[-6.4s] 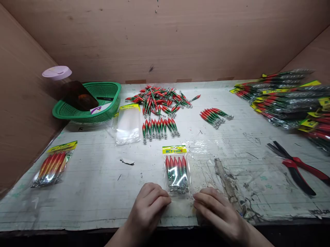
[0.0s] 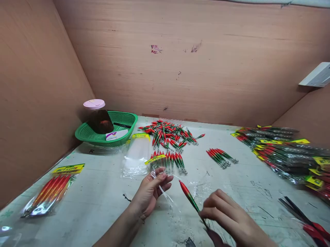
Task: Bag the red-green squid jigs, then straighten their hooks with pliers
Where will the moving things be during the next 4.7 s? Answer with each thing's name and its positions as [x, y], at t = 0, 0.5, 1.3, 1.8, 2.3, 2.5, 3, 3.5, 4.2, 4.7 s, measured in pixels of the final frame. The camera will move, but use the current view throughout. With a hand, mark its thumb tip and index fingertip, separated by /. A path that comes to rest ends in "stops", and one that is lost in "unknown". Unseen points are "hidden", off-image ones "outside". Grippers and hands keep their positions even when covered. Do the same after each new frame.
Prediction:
clear bag with yellow header: [163, 180] [165, 177] [159, 180] [163, 183] [163, 183] [166, 183] [164, 184] [165, 185] [168, 184] [169, 186]
red-green squid jig: [190, 198] [173, 177] [160, 180] [163, 182] [162, 181] [164, 181] [163, 179] [160, 184] [164, 186] [165, 186]
red-green squid jig: hidden hidden hidden hidden [199, 205] [181, 194] [168, 176] [165, 180] [170, 182] [170, 182]
red-green squid jig: hidden hidden hidden hidden hidden hidden hidden hidden [180, 184] [186, 182]
left hand: [165, 175]/[163, 169] [163, 168]/[173, 170] [164, 173]/[171, 172] [166, 175]/[174, 174] [165, 174]/[173, 173] [167, 176]/[175, 176] [166, 175]/[173, 171] [166, 174]/[172, 171] [170, 177]/[177, 176] [172, 180]/[175, 173]
right hand: [212, 225]/[202, 225] [189, 201]/[179, 192] [193, 193]/[185, 182] [224, 166]/[219, 165] [229, 233]/[221, 229] [199, 207]/[196, 208] [211, 175]/[203, 168] [224, 164]/[220, 166] [195, 199]/[189, 198] [210, 187]/[202, 176]

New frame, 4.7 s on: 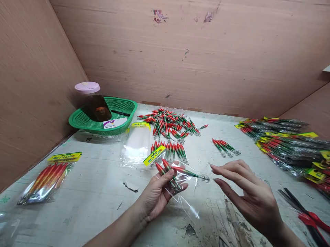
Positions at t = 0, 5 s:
red-green squid jig: [188, 173] [169, 176]
left hand: [174, 171]/[177, 164] [177, 182]/[171, 168]
right hand: [216, 180]/[209, 169] [241, 157]/[239, 152]

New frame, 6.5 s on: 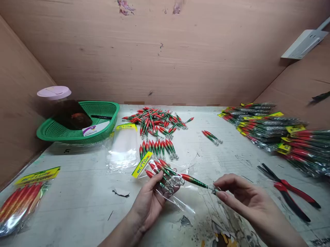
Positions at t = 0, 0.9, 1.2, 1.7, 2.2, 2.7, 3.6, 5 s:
clear bag with yellow header: [161, 181] [171, 189] [169, 187] [169, 186] [168, 186] [168, 186] [166, 187] [190, 195]
red-green squid jig: [156, 182] [163, 188] [162, 187] [162, 188] [160, 190] [160, 191] [160, 192] hidden
red-green squid jig: [161, 177] [168, 183] [166, 183] [166, 182] [164, 184] [164, 187] [165, 188] hidden
red-green squid jig: [166, 174] [172, 181] [171, 180] [171, 179] [169, 181] [169, 184] [169, 185] hidden
red-green squid jig: [170, 171] [178, 179] [176, 178] [176, 178] [173, 178] [173, 179] [172, 180] hidden
red-green squid jig: [195, 181] [185, 181] [184, 180] [183, 177] [179, 177] [179, 178] [178, 179] [200, 194]
left hand: [163, 172]/[166, 166] [171, 175]/[179, 173] [171, 174]/[179, 173] [174, 179]/[180, 176] [176, 182]/[180, 179] [180, 185]/[180, 181] [181, 186]/[176, 179] [194, 228]/[201, 196]
right hand: [215, 190]/[213, 186] [210, 201]/[200, 200] [209, 198]/[201, 198] [207, 197]/[201, 198] [207, 196]/[201, 200] [203, 200]/[198, 201] [192, 202]/[188, 201] [215, 224]/[210, 229]

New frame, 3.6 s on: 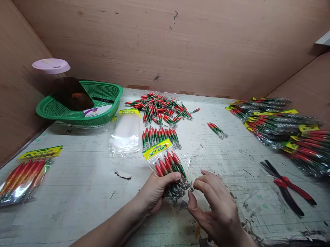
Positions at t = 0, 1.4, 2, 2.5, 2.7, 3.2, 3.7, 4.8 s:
clear bag with yellow header: [169, 174] [191, 183] [193, 181] [193, 182] [192, 182] [191, 186] [191, 187] [196, 182]
red-green squid jig: [162, 178] hidden [186, 181] [186, 182] [185, 182] [183, 187] [183, 188] [189, 182]
red-green squid jig: [167, 174] hidden [189, 180] [190, 182] [189, 182] [188, 186] [187, 188] [192, 182]
red-green squid jig: [172, 172] hidden [193, 180] [193, 181] [193, 181] [192, 186] [192, 187] [197, 182]
red-green squid jig: [175, 167] hidden [198, 180] [197, 182] [197, 182] [196, 185] [196, 187] [201, 182]
red-green squid jig: [181, 167] [200, 182] [201, 179] [202, 181] [201, 182] [200, 185] [200, 187] [205, 182]
left hand: [184, 174]/[179, 167] [191, 212]/[201, 185] [191, 207]/[192, 176] [184, 210]/[172, 186] [184, 212]/[172, 187] [185, 214]/[176, 188] [174, 215]/[177, 192] [189, 215]/[190, 218]
right hand: [194, 189]/[191, 189] [213, 210]/[207, 214] [211, 206]/[207, 207] [194, 223]/[188, 228] [189, 221]/[188, 229] [196, 232]/[196, 244] unknown

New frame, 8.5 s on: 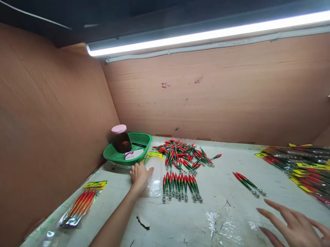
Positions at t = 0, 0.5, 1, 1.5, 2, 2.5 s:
clear bag with yellow header: [153, 174] [150, 174] [160, 175] [168, 194] [161, 194] [163, 204]
red-green squid jig: hidden hidden hidden hidden [241, 184] [239, 191]
left hand: [151, 167]/[144, 165] [142, 168]/[140, 168] [169, 192]/[160, 191] [169, 194]/[164, 187] [168, 194]/[164, 192] [167, 195]/[167, 195]
right hand: [265, 220]/[257, 209] outside/[230, 236] [215, 242]/[206, 225] [222, 199]/[220, 196] [248, 197]/[248, 194] [254, 205]/[246, 207]

